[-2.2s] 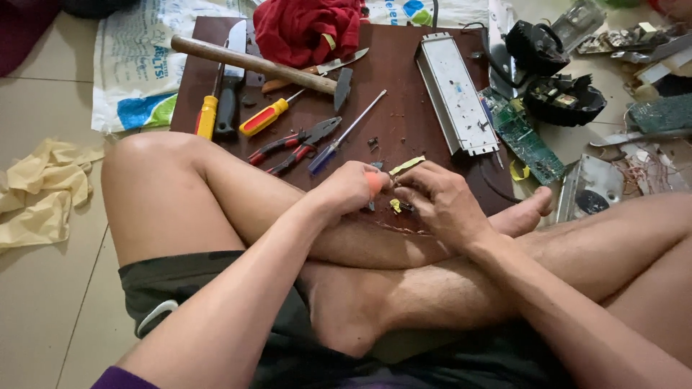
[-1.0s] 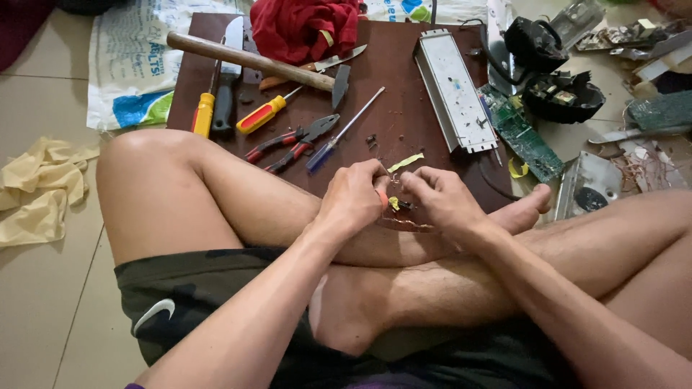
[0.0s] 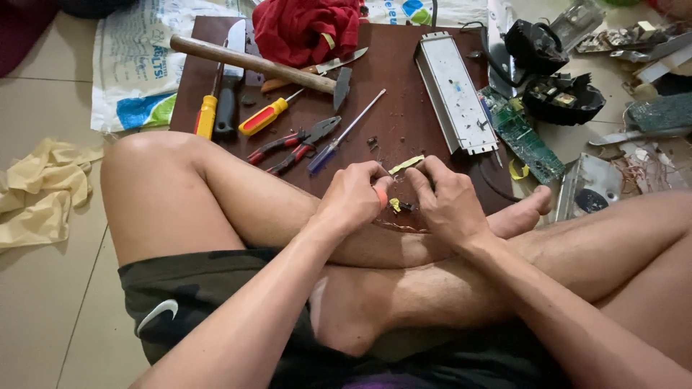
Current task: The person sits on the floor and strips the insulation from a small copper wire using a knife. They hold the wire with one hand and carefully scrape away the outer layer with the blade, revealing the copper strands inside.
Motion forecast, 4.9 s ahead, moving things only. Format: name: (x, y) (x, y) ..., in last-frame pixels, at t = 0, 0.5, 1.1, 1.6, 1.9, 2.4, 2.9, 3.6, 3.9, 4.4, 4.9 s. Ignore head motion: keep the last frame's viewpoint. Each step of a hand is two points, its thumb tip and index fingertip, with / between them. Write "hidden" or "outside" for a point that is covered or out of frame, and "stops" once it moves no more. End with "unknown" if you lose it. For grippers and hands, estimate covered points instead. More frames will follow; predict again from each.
small coil with copper wire: (396, 178) (397, 181) (399, 178) (413, 185) (407, 180) (403, 184) (407, 183) (404, 174) (407, 177) (404, 185) (408, 186)
left hand: (387, 180)/(391, 185) (383, 184)/(387, 190) (394, 185)/(396, 189) (418, 193)/(421, 183) (405, 185)/(402, 178) (402, 193)/(408, 190) (402, 192)/(406, 192) (399, 182)/(399, 179) (406, 176)/(400, 168) (400, 184)/(402, 190) (404, 184)/(407, 193)
right hand: (409, 173)/(414, 179) (412, 162)/(410, 190) (424, 161)/(421, 171) (416, 170)/(418, 188) (406, 188)/(409, 175) (408, 186)/(403, 179) (412, 188)/(406, 181) (401, 176)/(397, 171) (403, 181)/(402, 181) (405, 191)/(401, 193) (411, 195)/(408, 195)

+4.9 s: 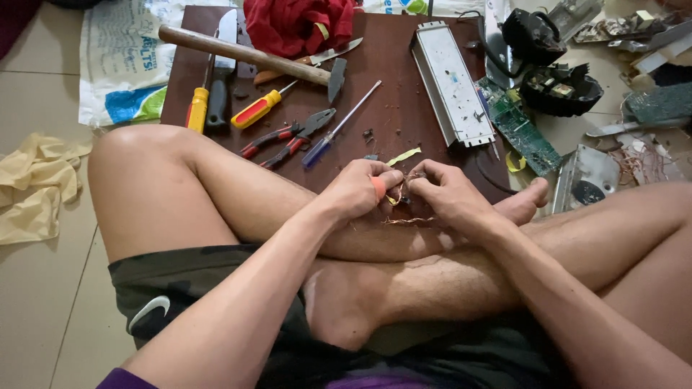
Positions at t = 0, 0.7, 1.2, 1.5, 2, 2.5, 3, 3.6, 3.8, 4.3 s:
left hand: (401, 177)/(404, 187) (397, 187)/(402, 180) (404, 189)/(408, 185) (402, 186)/(406, 175) (403, 187)/(407, 188) (397, 197)/(401, 199) (393, 188)/(400, 191) (390, 180)/(395, 182) (392, 178)/(395, 181) (393, 188)/(396, 189)
right hand: (408, 188)/(405, 188) (406, 179)/(403, 175) (418, 189)/(423, 196) (410, 175)/(407, 181) (411, 172)/(409, 182) (405, 185)/(409, 200) (396, 187)/(407, 191) (410, 166)/(404, 177) (414, 163)/(405, 170) (400, 178)/(406, 194)

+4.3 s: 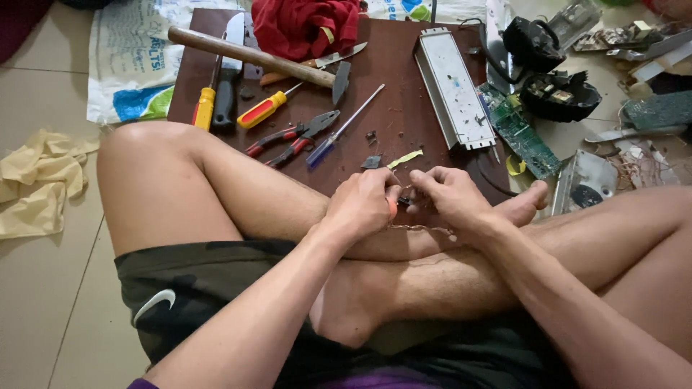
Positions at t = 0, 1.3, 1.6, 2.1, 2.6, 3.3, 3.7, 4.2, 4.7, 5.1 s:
small coil with copper wire: (402, 187) (404, 184) (406, 186) (404, 184) (402, 166) (409, 186) (406, 183) (403, 183) (409, 184) (411, 177)
left hand: (396, 188)/(398, 190) (391, 194)/(396, 190) (394, 195)/(397, 191) (383, 192)/(394, 189) (392, 174)/(390, 172) (417, 185)/(404, 168) (406, 187)/(405, 175) (401, 185)/(402, 191) (405, 187)/(408, 196) (402, 173)/(403, 177)
right hand: (403, 178)/(409, 195) (430, 161)/(435, 150) (433, 164)/(439, 154) (575, 77)/(565, 73) (451, 139)/(448, 136) (409, 186)/(405, 180) (404, 188)/(398, 189) (404, 181)/(403, 192) (412, 176)/(410, 192) (420, 166)/(416, 187)

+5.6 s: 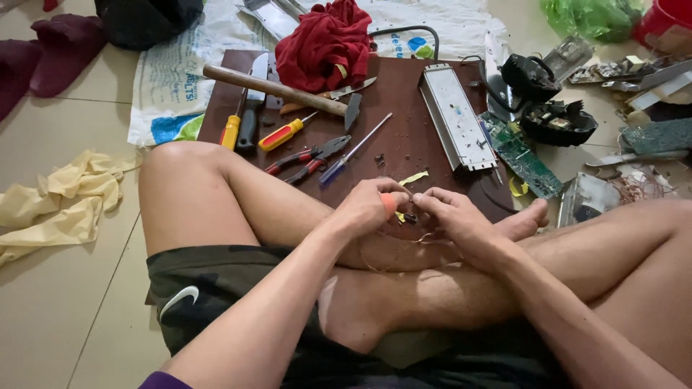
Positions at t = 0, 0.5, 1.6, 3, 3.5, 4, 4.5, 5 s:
left hand: (409, 200)/(411, 198) (403, 208)/(401, 217) (412, 206)/(412, 193) (409, 199)/(409, 193) (414, 202)/(410, 203) stops

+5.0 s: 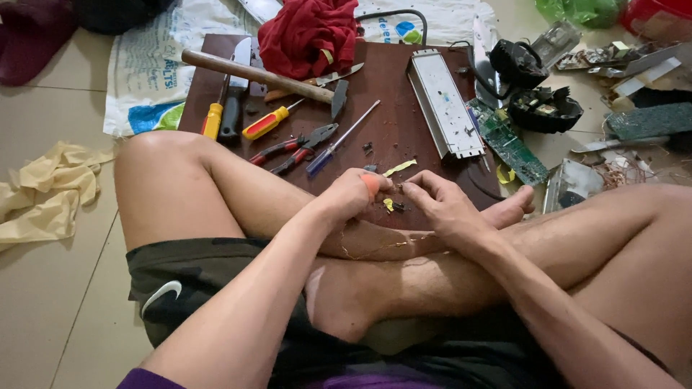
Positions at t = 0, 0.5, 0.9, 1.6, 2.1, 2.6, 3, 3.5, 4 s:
left hand: (393, 185)/(397, 197) (394, 203)/(396, 197) (394, 200)/(397, 199) (397, 178)/(397, 181) (396, 196)/(393, 198) (391, 177)/(393, 181) (397, 175)/(394, 187) (398, 181)/(400, 186) (392, 190)/(399, 186)

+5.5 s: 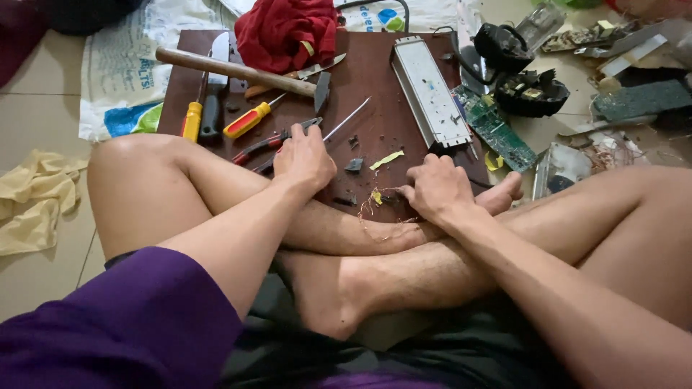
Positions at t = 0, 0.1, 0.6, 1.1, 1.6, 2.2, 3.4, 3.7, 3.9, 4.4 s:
small coil with copper wire: (391, 198) (392, 201) (375, 200) (390, 174) (394, 168) (389, 189) (405, 150) (415, 156) (401, 157) (390, 167)
small wooden-handled knife: (298, 75) (298, 75) (298, 75) (298, 75) (298, 75) (281, 95) (348, 100) (367, 122) (393, 126) (392, 156)
wooden-handled hammer: (245, 72) (245, 72) (245, 72) (245, 72) (245, 72) (232, 99) (260, 70) stops
short yellow and red screwdriver: (251, 118) (251, 118) (251, 118) (271, 104) (271, 97) (272, 140) (247, 149) stops
red and black pliers: (275, 145) (275, 145) (279, 144) (283, 144) (283, 144) (288, 145) (290, 138) stops
left hand: (322, 158)/(315, 145) (325, 156)/(316, 148) (285, 133)/(276, 129) (270, 107)/(264, 98) (266, 93)/(251, 90) (261, 125)/(248, 121) (330, 122)/(340, 132) (363, 157)/(371, 143) (383, 142)/(385, 162) (383, 159)/(381, 153)
right hand: (404, 189)/(411, 188) (402, 173)/(408, 173) (370, 178)/(384, 180) (383, 179)/(391, 159) (386, 174)/(393, 154) (378, 208)/(389, 196) (407, 154)/(400, 155) (415, 165)/(403, 179) (401, 165)/(387, 165) (390, 171)/(383, 166)

